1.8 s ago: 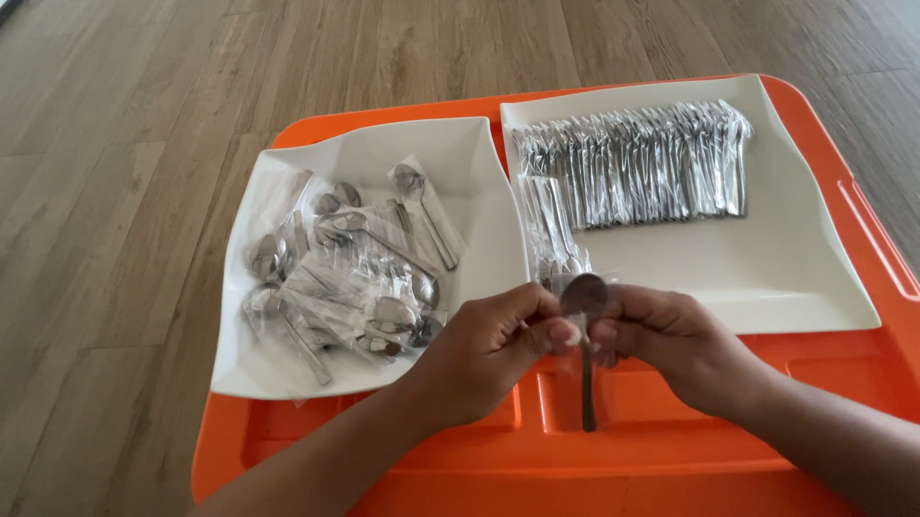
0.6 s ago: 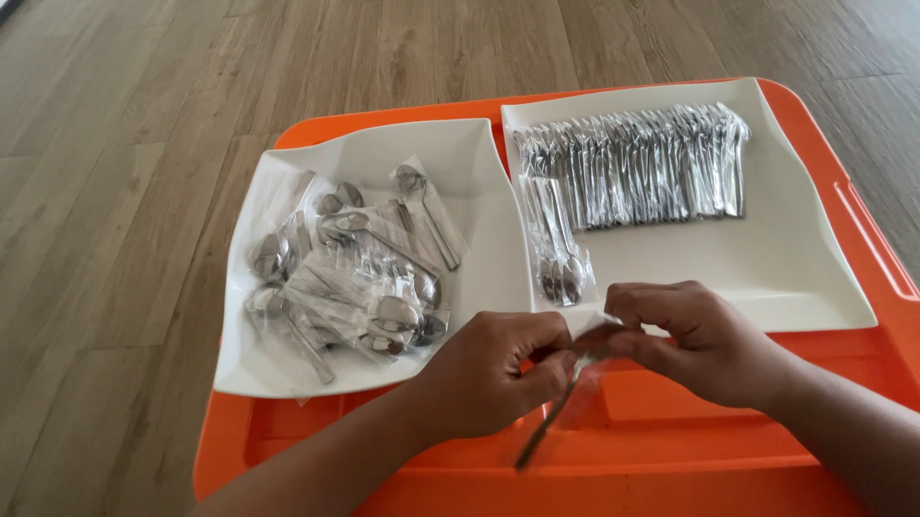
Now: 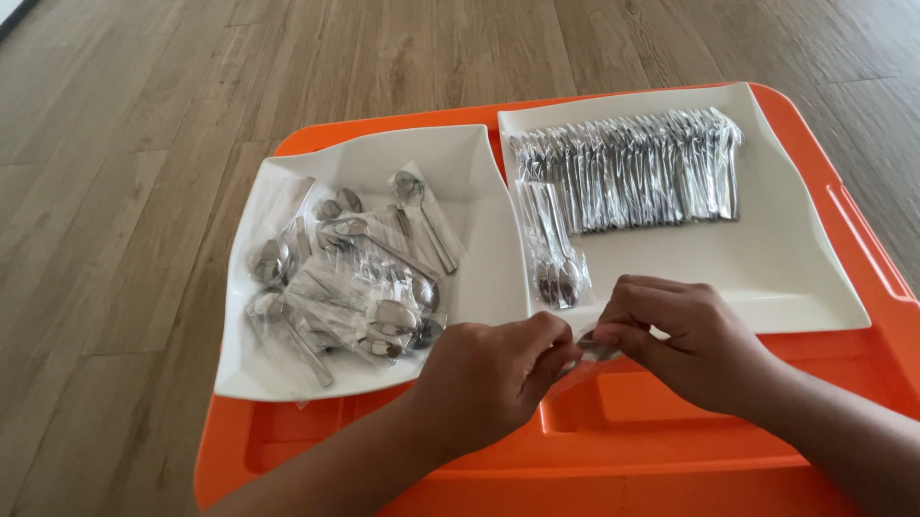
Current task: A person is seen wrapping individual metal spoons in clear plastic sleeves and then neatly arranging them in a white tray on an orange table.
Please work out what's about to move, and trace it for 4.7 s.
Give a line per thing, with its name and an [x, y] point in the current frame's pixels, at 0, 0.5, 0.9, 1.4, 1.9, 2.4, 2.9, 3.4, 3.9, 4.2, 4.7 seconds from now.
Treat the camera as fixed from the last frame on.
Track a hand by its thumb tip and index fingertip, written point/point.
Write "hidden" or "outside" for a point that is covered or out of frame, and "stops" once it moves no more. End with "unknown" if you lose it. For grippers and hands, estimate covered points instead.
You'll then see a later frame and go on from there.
metal spoon in clear plastic sleeve: [572, 359] [569, 301] [580, 284] [579, 272] [573, 276] [580, 362] [579, 318] [574, 329] [583, 340] [582, 335] [600, 329]
left hand: [582, 356]/[559, 350] [542, 328]/[523, 339] [520, 294]/[506, 326] [505, 284]/[512, 310] [497, 268]/[504, 299] [534, 320]/[509, 329] [554, 346]/[534, 343] [571, 370]/[549, 364] [573, 377]/[557, 374] [575, 372]/[545, 374] [563, 356]/[571, 345]
right hand: [607, 332]/[611, 334] [658, 267]/[649, 280] [658, 253]/[660, 272] [653, 253]/[641, 266] [644, 261]/[630, 277] [606, 369]/[612, 367] [595, 331]/[592, 332] [585, 358]/[589, 356] [592, 371]/[590, 372] [593, 365]/[585, 366] [637, 303]/[640, 323]

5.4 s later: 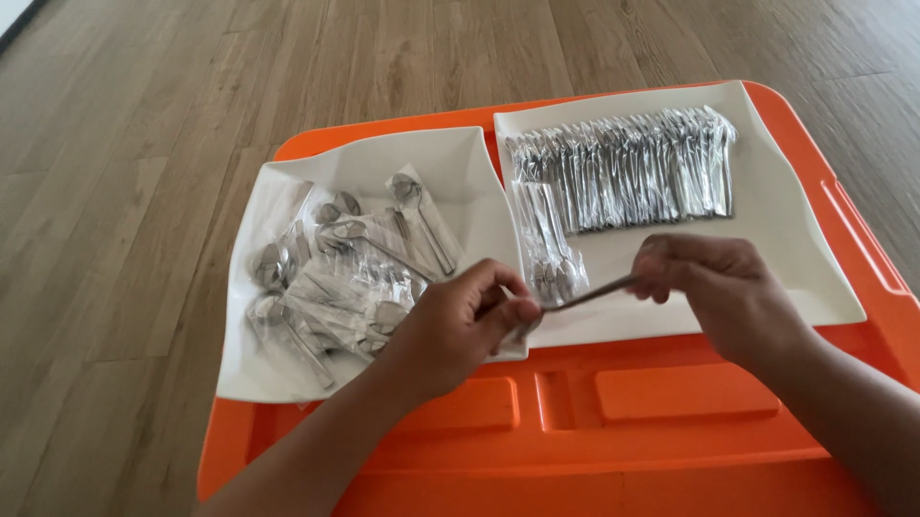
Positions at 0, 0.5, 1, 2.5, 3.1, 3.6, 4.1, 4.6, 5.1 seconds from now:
metal spoon in clear plastic sleeve: [582, 299] [577, 258] [575, 253] [620, 257] [632, 223] [581, 239] [573, 247] stops
left hand: [533, 305]/[524, 311] [502, 290]/[513, 309] [495, 276]/[507, 274] [525, 316]/[534, 305] [543, 338]/[548, 308] [531, 321]/[533, 293] [536, 323]/[536, 295] [422, 269]/[436, 243] [421, 308]/[433, 300]
right hand: [654, 263]/[636, 280] [654, 245]/[633, 265] [656, 237]/[637, 258] [625, 309]/[613, 295] [622, 285]/[613, 283] [603, 272]/[595, 271] [597, 267]/[606, 264] [583, 287]/[589, 258] [586, 290]/[578, 258]

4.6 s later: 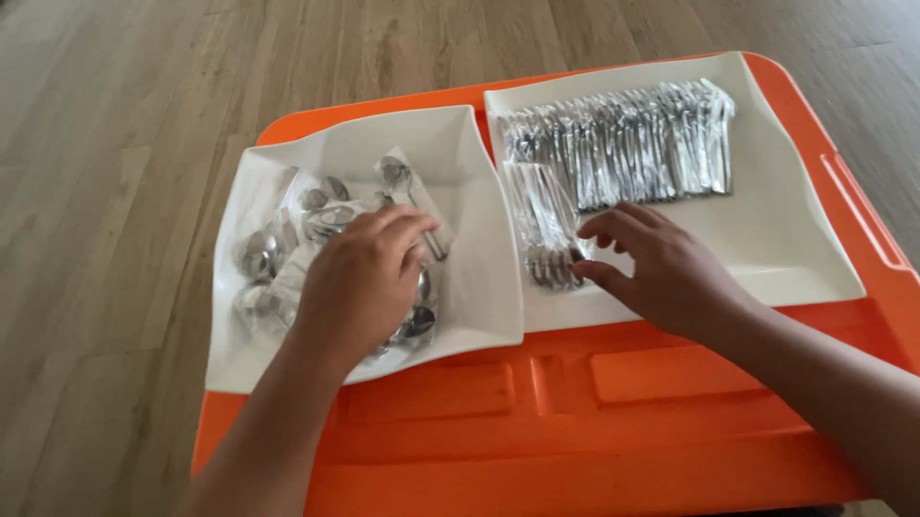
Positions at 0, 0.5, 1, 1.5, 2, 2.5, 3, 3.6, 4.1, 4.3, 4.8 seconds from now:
metal spoon in clear plastic sleeve: [374, 239] [372, 241] [449, 226] [512, 262] [525, 307] [518, 293] [523, 271] [542, 285] [524, 297] [532, 299] [525, 288]
left hand: [415, 253]/[428, 226] [415, 293]/[427, 285] [383, 203]/[386, 196] [450, 229]/[457, 206] [464, 247]/[501, 281] [424, 216]/[494, 272] [502, 276]/[514, 294] [526, 305]/[536, 313] [468, 253]/[490, 281] [465, 253]/[498, 281] [461, 250]/[465, 257]
right hand: [581, 269]/[586, 239] [584, 272]/[575, 239] [588, 277]/[579, 235] [607, 279]/[606, 285] [583, 333]/[606, 334] [591, 315]/[609, 317] [588, 322]/[606, 334] [584, 356]/[583, 366] [576, 363]/[594, 371] [582, 365]/[588, 370] [575, 339]/[604, 352]

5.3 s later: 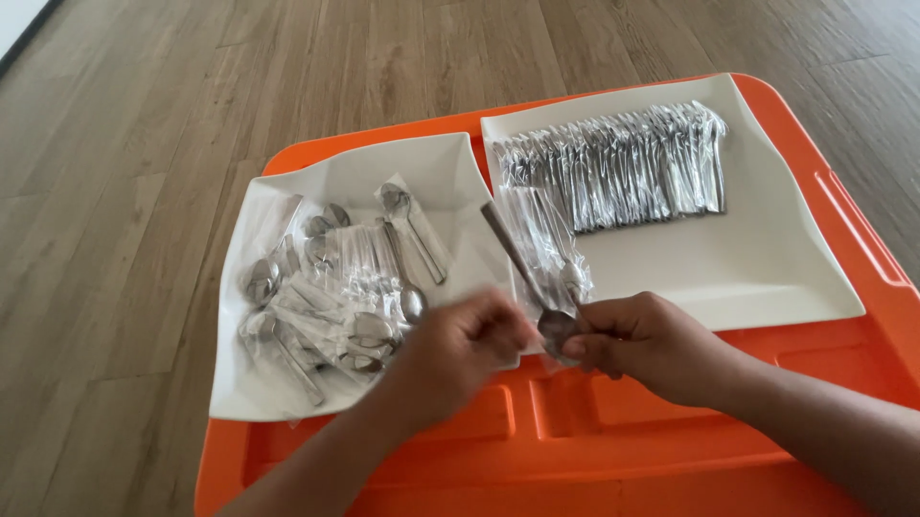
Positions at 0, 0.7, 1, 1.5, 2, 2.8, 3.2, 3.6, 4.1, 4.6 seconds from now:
metal spoon in clear plastic sleeve: [528, 281] [568, 263] [585, 269] [600, 294] [587, 325] [578, 288] [559, 292] [556, 274] [563, 285] [573, 271]
left hand: [526, 331]/[524, 337] [555, 353]/[522, 372] [556, 353]/[515, 373] [561, 379]/[520, 393] [558, 366]/[519, 390] [515, 319]/[525, 315] [495, 303]/[499, 302] [502, 301]/[511, 303] [495, 305]/[499, 336] [496, 338]/[484, 339]
right hand: [568, 345]/[576, 357] [579, 351]/[569, 361] [570, 348]/[561, 353] [588, 350]/[571, 355] [586, 354]/[580, 363] [650, 266]/[626, 273] [631, 273]/[613, 277] [651, 248]/[637, 252] [644, 253]/[628, 259] [657, 242]/[641, 246]

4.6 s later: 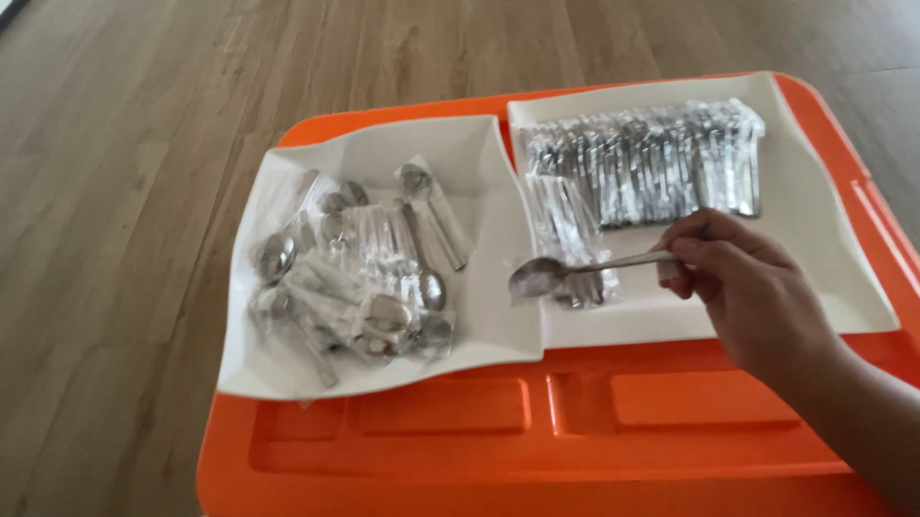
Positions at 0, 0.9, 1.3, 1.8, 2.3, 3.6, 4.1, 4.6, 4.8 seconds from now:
metal spoon in clear plastic sleeve: [598, 267] [604, 251] [596, 253] [591, 256] [584, 306] [618, 367] [611, 383] [604, 395] [595, 378]
left hand: [531, 331]/[513, 331] [544, 372]/[520, 348] [570, 372]/[540, 344] [554, 262]/[526, 261] [537, 257]/[511, 287] [583, 305]/[567, 329] [588, 316]/[569, 336] [586, 319]/[575, 336] [591, 319]/[576, 339]
right hand: [690, 243]/[672, 246] [697, 232]/[676, 239] [692, 237]/[672, 241] [697, 250]/[676, 249] [622, 318]/[632, 342] [614, 320]/[629, 334] [618, 311]/[628, 327] [623, 325]/[610, 332] [623, 305]/[606, 323]

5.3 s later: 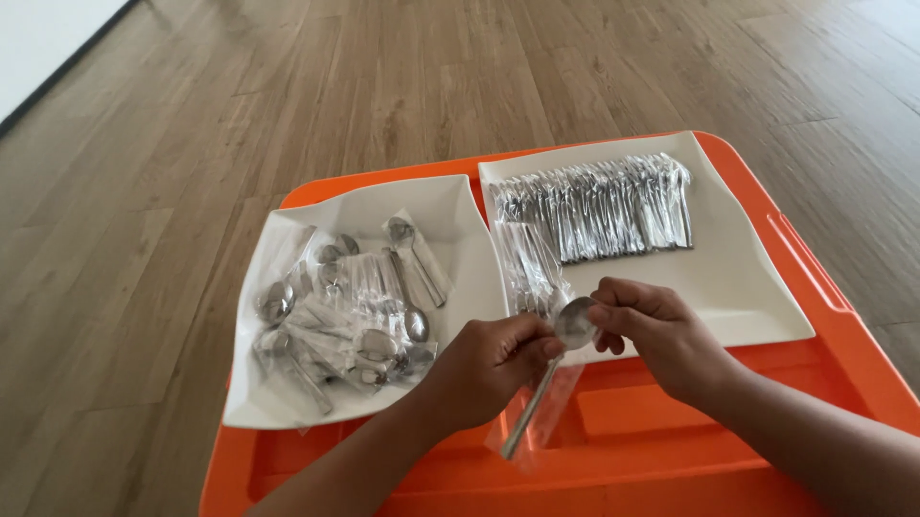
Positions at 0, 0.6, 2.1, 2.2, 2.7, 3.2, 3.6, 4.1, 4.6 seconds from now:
metal spoon in clear plastic sleeve: [548, 376] [553, 352] [520, 295] [519, 301] [528, 338] [556, 266] [557, 270] [560, 278] [557, 278]
left hand: [556, 347]/[548, 362] [561, 370]/[537, 360] [477, 280]/[476, 293] [472, 273]/[470, 275] [480, 289]/[476, 281] [451, 267]/[430, 217] [478, 283]/[464, 234] [482, 286]/[470, 239] [478, 282]/[478, 262]
right hand: [596, 308]/[608, 330] [598, 298]/[590, 307] [588, 314]/[584, 318] [591, 312]/[586, 314] [596, 368]/[543, 365] [581, 303]/[579, 295] [566, 304]/[576, 272] [577, 321]/[570, 282] [572, 325]/[577, 290]

